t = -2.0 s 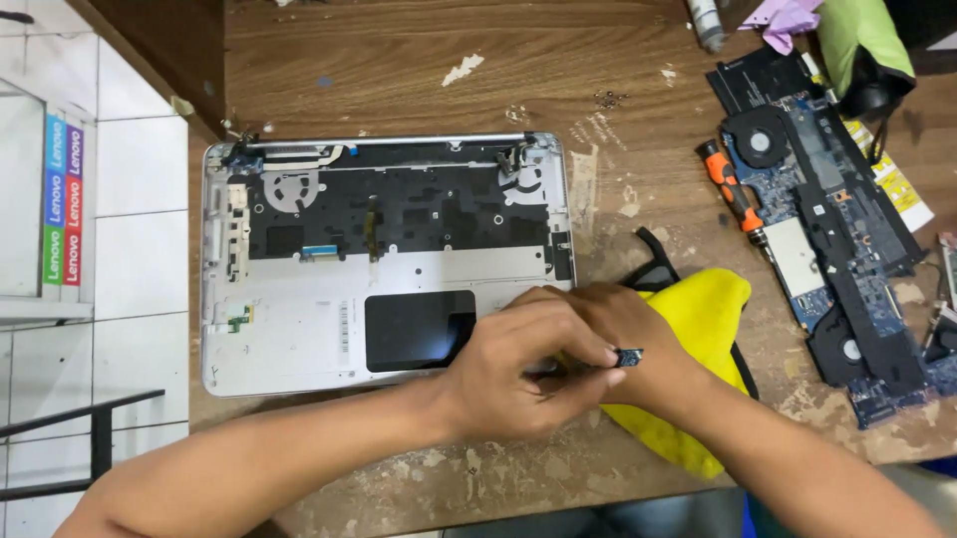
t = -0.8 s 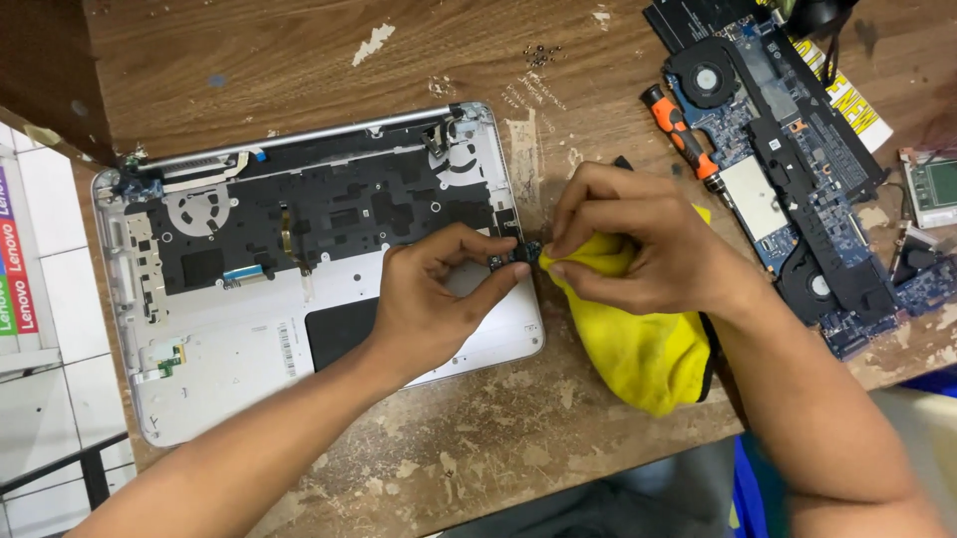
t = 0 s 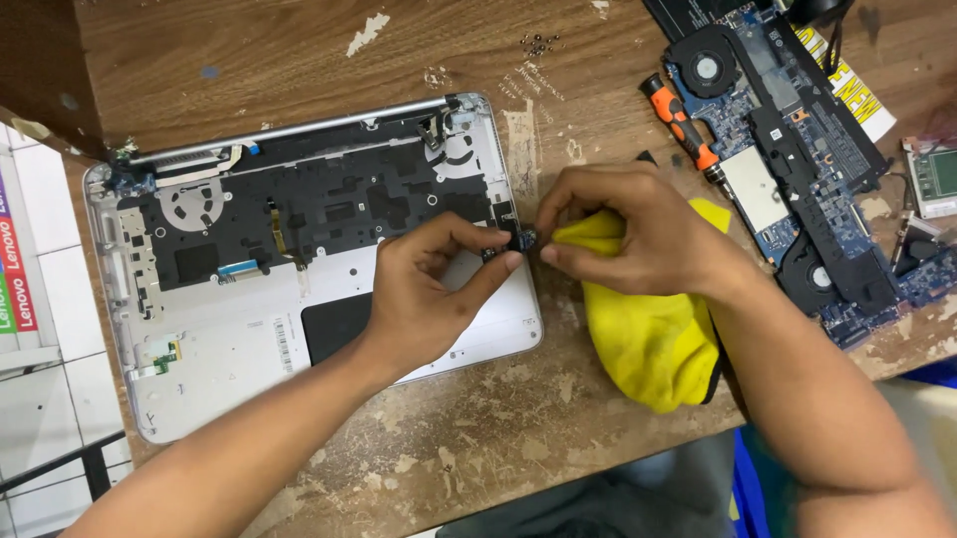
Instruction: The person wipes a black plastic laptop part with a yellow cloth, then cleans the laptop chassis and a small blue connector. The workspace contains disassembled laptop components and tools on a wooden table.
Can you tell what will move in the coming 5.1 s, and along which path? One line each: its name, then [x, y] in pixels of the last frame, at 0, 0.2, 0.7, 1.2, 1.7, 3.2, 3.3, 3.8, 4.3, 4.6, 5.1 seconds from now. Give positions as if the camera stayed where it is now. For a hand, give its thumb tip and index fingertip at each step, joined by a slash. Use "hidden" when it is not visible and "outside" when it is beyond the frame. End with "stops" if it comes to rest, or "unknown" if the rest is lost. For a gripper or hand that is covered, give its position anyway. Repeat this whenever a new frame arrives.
small blue connector board: [513, 241] [516, 251] [524, 257] [536, 254] [540, 252] [520, 244] [519, 240] [520, 251] [529, 260] stops
yellow cloth with black trim: [646, 309] [649, 309] [647, 305] [648, 303] [655, 299] [642, 305] [637, 308] [623, 305] [627, 301] [624, 301] [624, 290]
left hand: [513, 257]/[506, 242] [521, 261]/[516, 235] [522, 265]/[522, 234] [512, 258]/[526, 245] [524, 264]/[529, 243] [513, 258]/[504, 251] [510, 255]/[499, 250] [524, 275]/[510, 247] [542, 304]/[522, 221] [541, 302]/[523, 230] [536, 299]/[525, 238]
right hand: [543, 253]/[542, 234] [539, 250]/[542, 251] [540, 264]/[553, 272] [543, 263]/[547, 254] [555, 258]/[561, 241] [565, 257]/[552, 234] [564, 250]/[545, 233] [537, 241]/[537, 221] [544, 239]/[550, 235] [543, 253]/[549, 253] [542, 243]/[536, 243]

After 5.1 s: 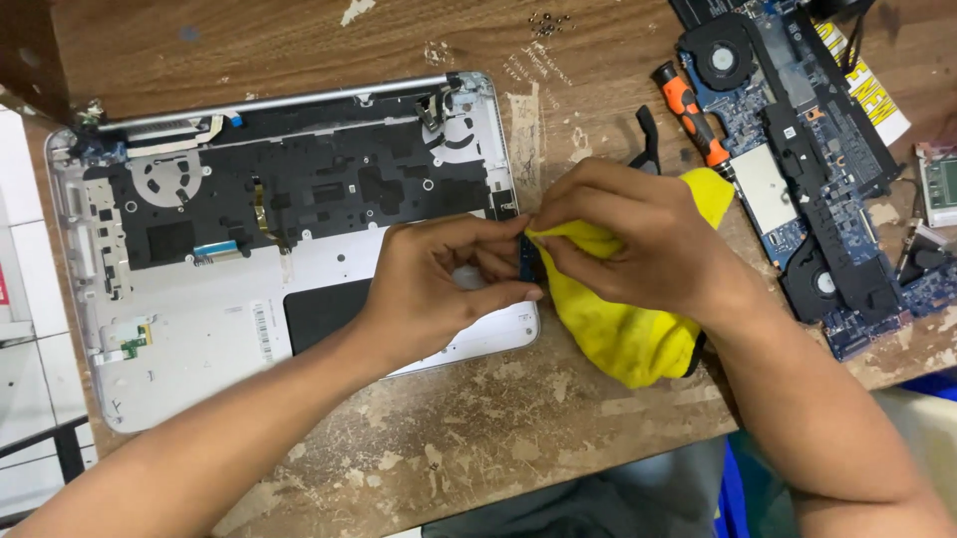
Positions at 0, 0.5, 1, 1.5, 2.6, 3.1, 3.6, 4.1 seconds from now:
small blue connector board: [529, 259] [522, 258] [530, 259] [530, 251] [523, 234] stops
yellow cloth with black trim: [628, 287] [625, 292] [630, 288] [643, 273] [619, 283] [624, 288] [631, 290] [646, 287]
left hand: [534, 292]/[526, 228] [539, 301]/[534, 245] [542, 298]/[536, 228] [540, 294]/[534, 220] [534, 281]/[527, 201] [532, 282]/[527, 200] [523, 277]/[527, 214] [528, 278]/[510, 219]
right hand: [544, 234]/[538, 234] [527, 289]/[523, 273] [534, 234]/[541, 227] [564, 204]/[567, 201] [536, 231]/[548, 207] [531, 233]/[530, 220] [526, 280]/[519, 267] [540, 261]/[538, 251]

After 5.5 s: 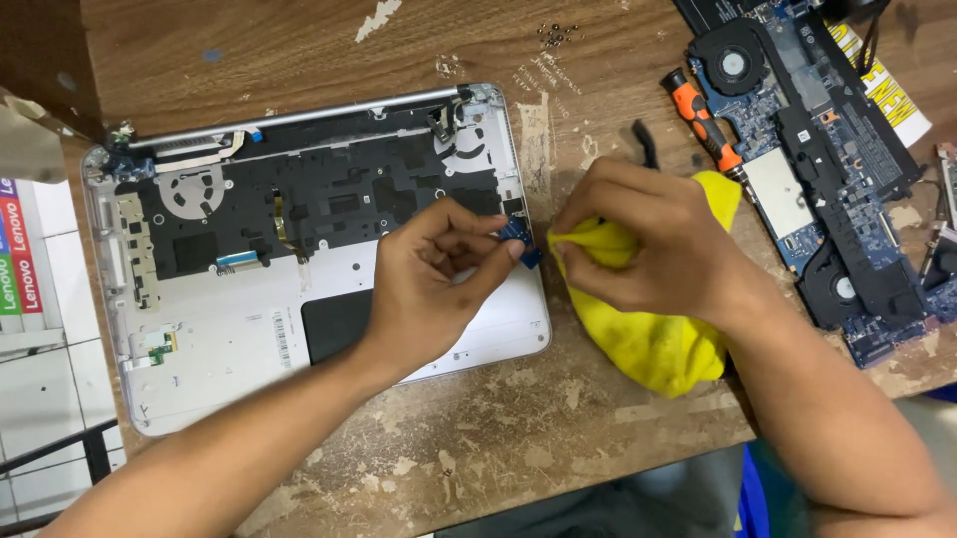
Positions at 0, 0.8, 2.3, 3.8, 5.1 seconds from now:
yellow cloth with black trim: [650, 291] [632, 302] [647, 304] stops
left hand: [519, 251]/[502, 239] [520, 264]/[517, 231] [516, 263]/[535, 221] [532, 279]/[524, 233] [524, 270]/[526, 245]
right hand: [556, 241]/[558, 236] [534, 266]/[539, 260] [564, 241]/[562, 239] [560, 237]/[571, 238] [548, 249]/[550, 244]

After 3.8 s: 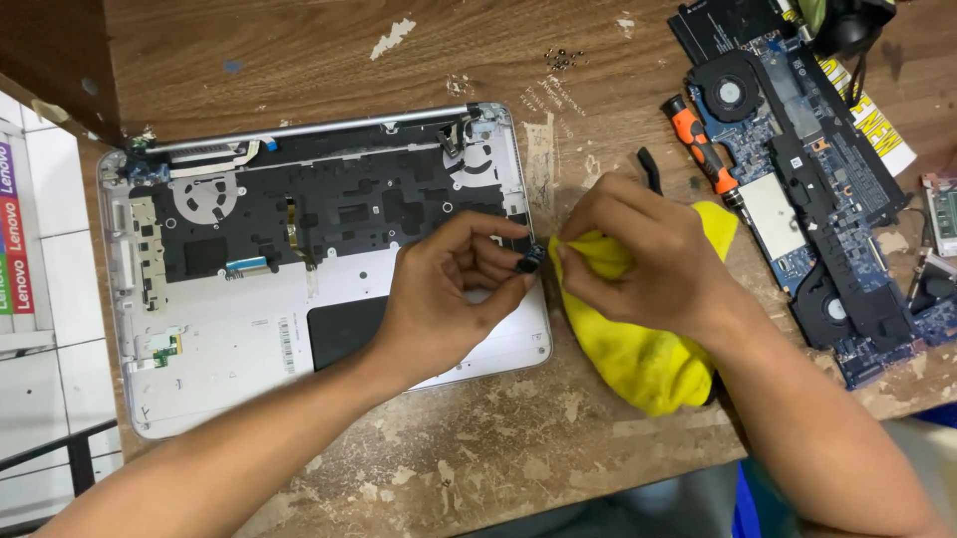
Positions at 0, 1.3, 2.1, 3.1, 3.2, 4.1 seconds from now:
small blue connector board: [531, 259] [530, 255] [526, 261] [518, 251] [516, 252] [516, 242]
yellow cloth with black trim: [643, 311] [644, 316] [640, 318] [620, 322] [618, 320] [612, 324]
left hand: [532, 283]/[526, 238] [525, 274]/[528, 250] [529, 277]/[530, 259] [523, 267]/[524, 243] [523, 273]/[524, 243] [513, 257]/[516, 244]
right hand: [561, 243]/[571, 243] [549, 254]/[551, 249] [540, 268]/[544, 260] [532, 245]/[536, 242] stops

